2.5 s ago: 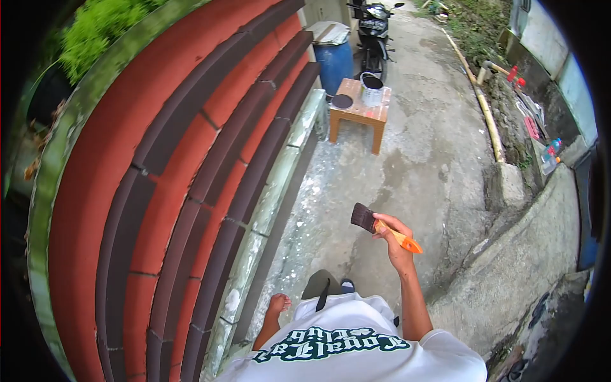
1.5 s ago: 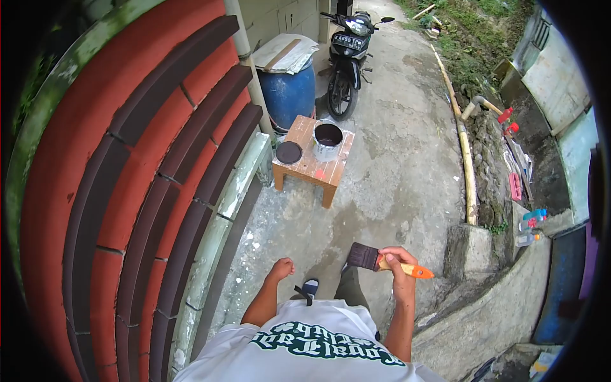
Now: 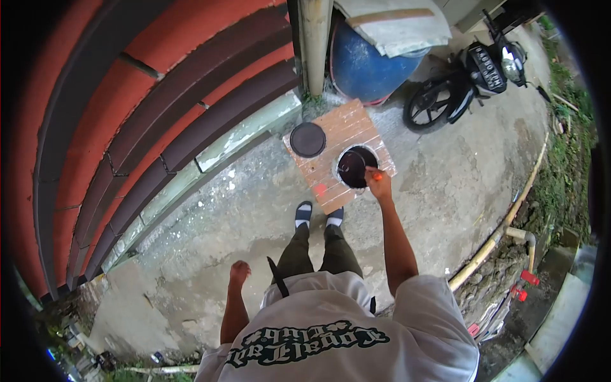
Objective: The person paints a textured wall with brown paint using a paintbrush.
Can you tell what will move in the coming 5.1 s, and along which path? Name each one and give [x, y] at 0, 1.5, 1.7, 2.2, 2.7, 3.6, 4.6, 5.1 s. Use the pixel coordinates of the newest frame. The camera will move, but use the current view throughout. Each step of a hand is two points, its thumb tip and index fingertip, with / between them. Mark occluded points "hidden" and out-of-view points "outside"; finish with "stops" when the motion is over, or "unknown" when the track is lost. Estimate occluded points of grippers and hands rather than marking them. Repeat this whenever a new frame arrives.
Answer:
orange-handled paintbrush: [371, 176] [391, 162] [358, 167] [168, 296] [136, 332] [91, 313] [68, 292] [66, 287]
left hand: [245, 262]/[248, 266] [270, 287]/[276, 286] [268, 289]/[272, 287] [260, 328]/[262, 326] [257, 338]/[257, 335] [198, 340]/[198, 338] [138, 332]/[139, 331] [124, 319]/[124, 318]
right hand: [367, 172]/[368, 169] [400, 159]/[394, 153] [369, 166]/[355, 152] [169, 303]/[160, 285] [133, 335]/[131, 326] [89, 315]/[89, 310] [67, 293]/[65, 289] [66, 287]/[64, 284]

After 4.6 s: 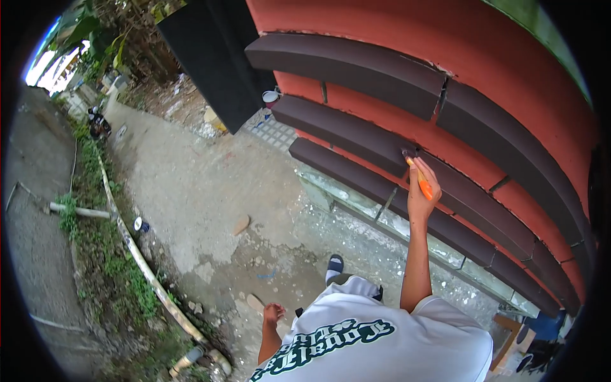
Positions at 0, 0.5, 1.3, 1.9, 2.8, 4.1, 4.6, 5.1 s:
orange-handled paintbrush: [415, 172] [403, 152] [316, 116] [266, 95] [301, 95] [400, 131] [375, 121] [364, 113]
left hand: [274, 303]/[279, 303] [265, 254]/[268, 256] [242, 222]/[245, 225] [236, 221]/[239, 224] [251, 200]/[255, 202] [282, 219]/[285, 214] [280, 233]/[283, 234] [269, 243]/[272, 244]
right hand: [415, 166]/[417, 158] [401, 148]/[405, 143] [314, 113]/[319, 109] [259, 93]/[268, 92] [290, 92]/[303, 104] [395, 126]/[400, 132] [368, 115]/[374, 124] [360, 110]/[365, 114]

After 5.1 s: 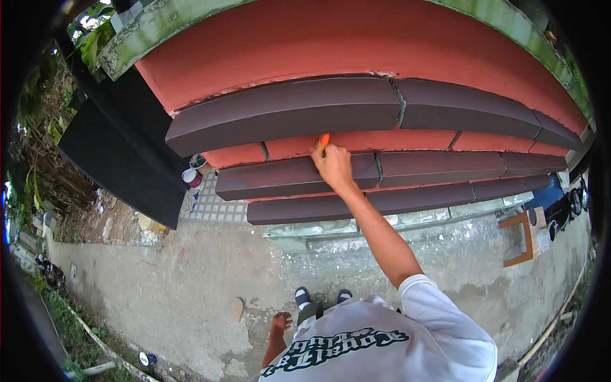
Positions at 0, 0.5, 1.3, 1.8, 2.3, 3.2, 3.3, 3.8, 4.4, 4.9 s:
orange-handled paintbrush: [320, 150] [367, 146] [333, 159] [379, 160] [253, 164] [252, 163] [283, 155] [211, 167] [249, 163] [236, 157]
left hand: [287, 313]/[290, 312] [280, 320]/[284, 318] [252, 312]/[256, 311] [239, 301]/[243, 301] [238, 298]/[242, 299] [235, 307]/[239, 307] [234, 305]/[239, 306] [233, 309]/[238, 309] [229, 307]/[234, 307] [231, 316]/[235, 316]
right hand: [315, 149]/[320, 151] [365, 147]/[369, 146] [329, 158]/[336, 158] [369, 158]/[379, 160] [242, 163]/[251, 164] [239, 163]/[248, 163] [274, 156]/[284, 156] [204, 166]/[211, 165] [248, 164]/[253, 162] [231, 158]/[238, 157]

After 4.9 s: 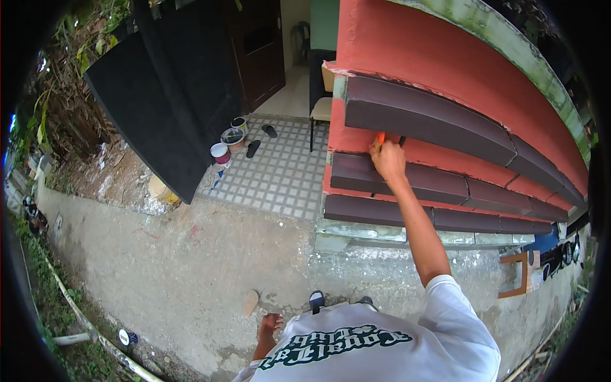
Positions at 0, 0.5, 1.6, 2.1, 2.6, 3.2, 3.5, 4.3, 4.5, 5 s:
orange-handled paintbrush: [378, 146] [346, 150] [371, 154] [399, 152] [403, 161] [364, 155] [363, 154] [366, 156] [414, 159] [366, 153]
left hand: [277, 314]/[280, 314] [276, 316]/[280, 315] [277, 311]/[281, 311] [278, 304]/[281, 305] [282, 306]/[285, 306] [278, 305]/[282, 305] [278, 308]/[281, 309] [280, 303]/[283, 304] [281, 301]/[284, 302] [289, 307]/[293, 308]
right hand: [373, 145]/[378, 147] [338, 148]/[341, 147] [361, 155]/[362, 153] [396, 154]/[400, 156] [394, 161]/[396, 169] [358, 154]/[360, 159] [355, 150]/[355, 156] [360, 152]/[361, 156] [409, 156]/[412, 160] [362, 150]/[363, 156]

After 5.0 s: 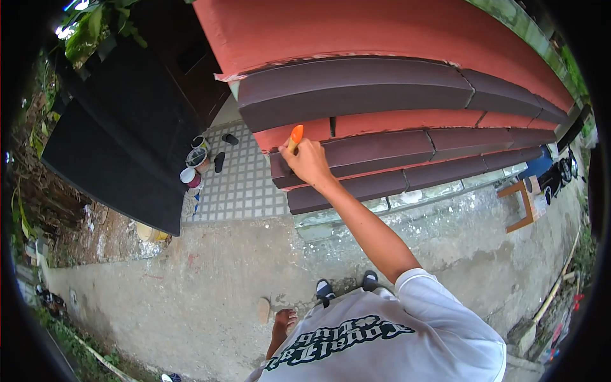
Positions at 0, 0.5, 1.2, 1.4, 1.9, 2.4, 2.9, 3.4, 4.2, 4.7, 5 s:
orange-handled paintbrush: [291, 148] [428, 128] [415, 125] [435, 121] [389, 127] [424, 121] [349, 128] [272, 148] [376, 137] [441, 129] [450, 128]
left hand: [289, 309]/[293, 308] [306, 299]/[309, 299] [331, 295]/[332, 294] [329, 290]/[331, 289] [331, 293]/[332, 292] [320, 298]/[323, 296] [293, 303]/[296, 302] [271, 308]/[274, 307] [274, 297]/[278, 297] [297, 298]/[300, 298] [313, 294]/[314, 293]
right hand: [284, 148]/[290, 152] [421, 129]/[424, 132] [412, 122]/[415, 127] [431, 118]/[434, 121] [387, 124]/[386, 127] [424, 122]/[427, 121] [346, 130]/[353, 132] [266, 148]/[271, 144] [369, 135]/[371, 138] [435, 129]/[438, 132] [445, 127]/[447, 130]

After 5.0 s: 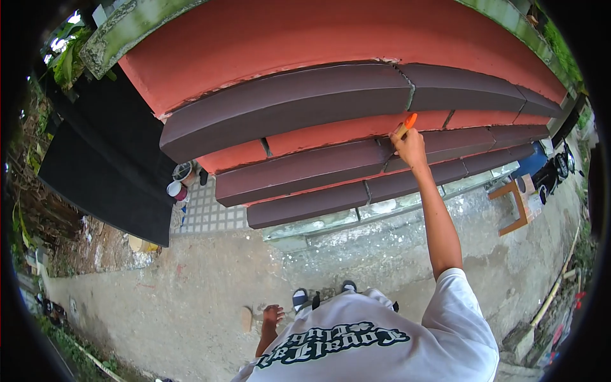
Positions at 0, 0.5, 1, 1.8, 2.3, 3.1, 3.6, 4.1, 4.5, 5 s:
orange-handled paintbrush: [399, 135] [376, 133] [327, 140] [231, 164] [197, 177] [315, 148] [359, 141] [326, 145] [374, 134] [284, 150]
left hand: [275, 306]/[278, 305] [283, 313]/[285, 311] [284, 311]/[287, 308] [252, 313]/[257, 312] [236, 321]/[241, 320] [235, 300]/[239, 300] [242, 309]/[247, 310] [245, 301]/[250, 301] [257, 306]/[261, 306] [252, 308]/[257, 308]
right hand: [392, 134]/[396, 137] [373, 132]/[378, 130] [329, 142]/[327, 133] [230, 166]/[231, 159] [191, 179]/[196, 176] [304, 147]/[311, 151] [358, 142]/[363, 140] [313, 147]/[318, 151] [369, 132]/[376, 136] [275, 144]/[285, 145]

